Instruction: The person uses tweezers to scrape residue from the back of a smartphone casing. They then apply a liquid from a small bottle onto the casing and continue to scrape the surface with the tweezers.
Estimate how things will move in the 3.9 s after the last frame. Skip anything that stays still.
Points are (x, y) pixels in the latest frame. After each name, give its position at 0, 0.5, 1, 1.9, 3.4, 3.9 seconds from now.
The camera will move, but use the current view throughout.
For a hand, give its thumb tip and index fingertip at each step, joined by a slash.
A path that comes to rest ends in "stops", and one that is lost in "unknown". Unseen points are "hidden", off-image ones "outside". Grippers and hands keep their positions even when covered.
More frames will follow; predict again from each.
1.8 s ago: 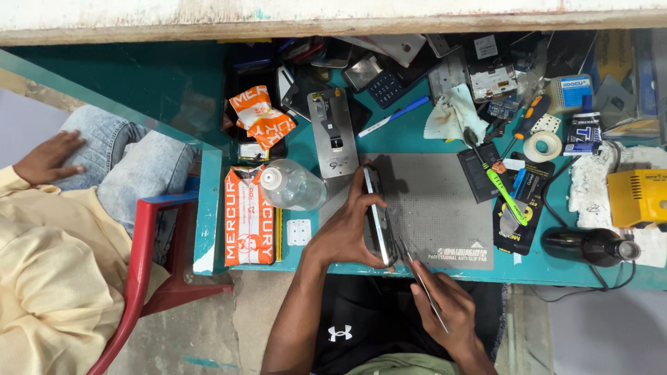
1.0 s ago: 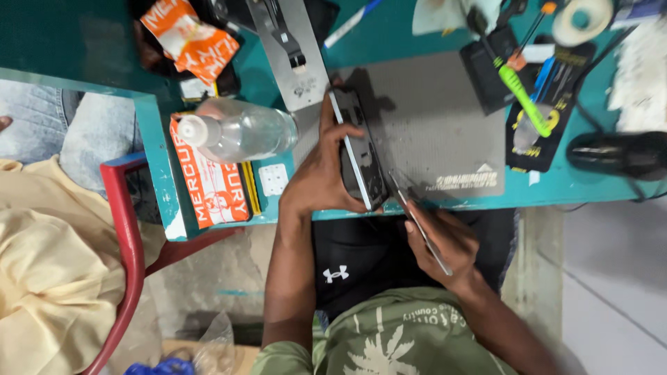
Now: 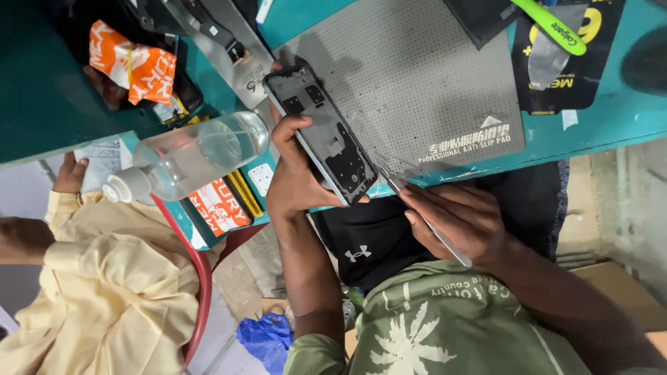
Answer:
metal tweezers: (420, 214) (421, 217) (411, 220) (436, 202) (435, 206) (434, 198)
left hand: (366, 198)/(298, 121) (372, 199)/(306, 114) (371, 195)/(309, 112) stops
right hand: (411, 209)/(407, 187) (413, 209)/(409, 191) (410, 212)/(405, 195) (417, 222)/(421, 190) (418, 205)/(420, 181) (419, 199)/(417, 175)

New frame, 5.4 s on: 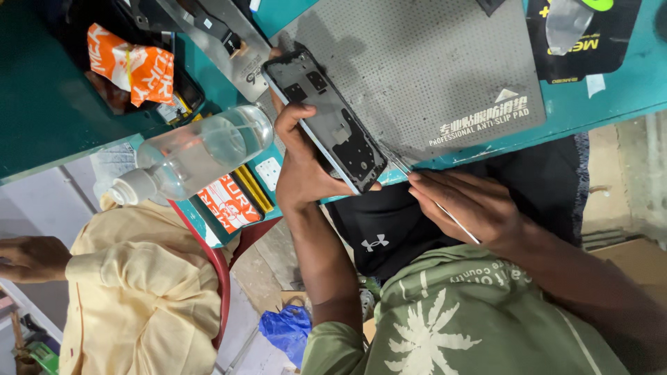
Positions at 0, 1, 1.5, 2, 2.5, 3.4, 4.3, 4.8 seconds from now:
metal tweezers: (429, 194) (423, 209) (398, 177) (420, 186) (424, 198) (408, 179) (426, 202) (420, 194)
left hand: (376, 185)/(303, 115) (381, 186)/(307, 108) (382, 181)/(307, 102) (382, 186)/(309, 108) (386, 182)/(315, 96) (376, 172)/(316, 88) (382, 180)/(316, 97) (381, 175)/(317, 89)
right hand: (419, 191)/(421, 175) (415, 202)/(413, 190) (387, 166)/(383, 152) (406, 184)/(407, 171) (414, 194)/(417, 182) (398, 177)/(396, 161) (414, 200)/(420, 189) (409, 194)/(412, 180)

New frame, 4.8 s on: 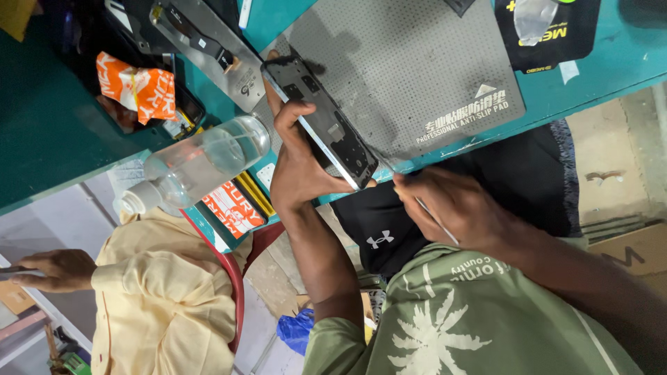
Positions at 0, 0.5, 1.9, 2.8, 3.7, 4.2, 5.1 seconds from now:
smartphone casing: (320, 122) (322, 123) (319, 130) (319, 135) (322, 135) (322, 131) (327, 135)
metal tweezers: (413, 195) (406, 189) (401, 194) (388, 181) (377, 159) (383, 174) (380, 157)
left hand: (375, 179)/(304, 101) (375, 177)/(303, 108) (373, 186)/(300, 118) (369, 189)/(300, 121) (369, 190)/(307, 120) (365, 178)/(305, 114) (371, 187)/(309, 118)
right hand: (402, 195)/(402, 181) (398, 186)/(396, 173) (391, 190)/(382, 173) (375, 178)/(374, 165) (363, 158)/(361, 138) (372, 173)/(372, 158) (365, 158)/(366, 141)

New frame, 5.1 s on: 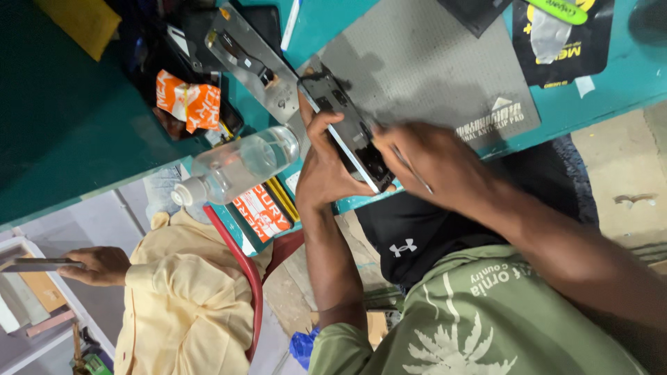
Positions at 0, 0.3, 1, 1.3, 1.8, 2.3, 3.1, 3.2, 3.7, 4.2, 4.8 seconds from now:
smartphone casing: (347, 132) (345, 129) (352, 133) (354, 140) (346, 157) (355, 167) (350, 150) (351, 150) (351, 148) (344, 155) (352, 158)
metal tweezers: (397, 152) (374, 123) (397, 139) (428, 144) (385, 97) (421, 165) (410, 153) (407, 148) (409, 143) (382, 83) (377, 95)
left hand: (387, 185)/(331, 115) (387, 181)/(333, 109) (392, 187)/(335, 117) (397, 195)/(334, 127) (391, 217)/(323, 143) (398, 221)/(339, 148) (403, 207)/(329, 136) (403, 206)/(330, 135) (405, 204)/(327, 135) (400, 210)/(319, 140) (407, 209)/(324, 139)
right hand: (383, 153)/(384, 136) (367, 128)/(369, 111) (385, 143)/(388, 126) (406, 137)/(415, 123) (372, 99)/(377, 75) (420, 162)/(416, 133) (394, 156)/(387, 131) (397, 155)/(392, 127) (399, 144)/(392, 123) (418, 99)/(376, 81) (398, 138)/(394, 75)

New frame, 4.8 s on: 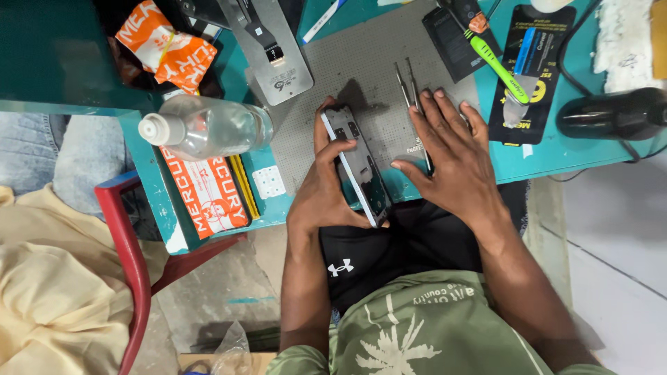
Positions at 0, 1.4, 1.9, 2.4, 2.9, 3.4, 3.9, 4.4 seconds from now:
smartphone casing: (356, 167) (335, 281) (357, 284) (345, 281) (360, 235) (380, 246) (302, 243) (331, 250)
metal tweezers: (416, 115) (390, 123) stops
small dark bottle: (613, 115) (458, 98) (449, 98) stops
green toothbrush: (488, 56) (488, 56) (444, 6) outside (464, 255) (437, 282) (458, 265) (443, 199)
left hand: (384, 225)/(347, 140) (359, 348)/(302, 256) (362, 350)/(332, 259) (357, 350)/(316, 257) (395, 299)/(353, 248) (396, 320)/(377, 262) (339, 296)/(276, 239) (346, 326)/(309, 258)
right hand: (396, 161)/(414, 110) (412, 105)/(475, 43) (441, 31)/(453, 19) outside (439, 264)/(438, 235) (407, 238)/(406, 219) (444, 268)/(432, 250) (401, 205)/(380, 214)

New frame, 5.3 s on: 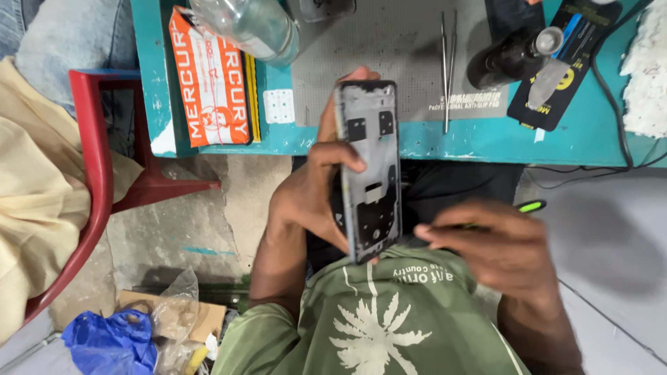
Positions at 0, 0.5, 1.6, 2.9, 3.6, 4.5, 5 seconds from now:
smartphone casing: (370, 170) (365, 207) (350, 202) (390, 233) stops
small dark bottle: (512, 58) (512, 58) (512, 58) (548, 93) (553, 89) (549, 95) (544, 105)
green toothbrush: (474, 225) (497, 105) (563, 32) stops
left hand: (361, 254)/(355, 161) (350, 293)/(349, 195) (352, 279)/(326, 191) (370, 314)/(388, 235) (369, 319)/(393, 242) (371, 317)/(391, 240) (373, 313)/(389, 239)
right hand: (439, 234)/(428, 224) (453, 118)/(426, 103) (610, 43)/(641, 20) (522, 106)/(492, 100) (518, 100)/(485, 103) (516, 107)/(482, 110) (506, 116)/(476, 122)

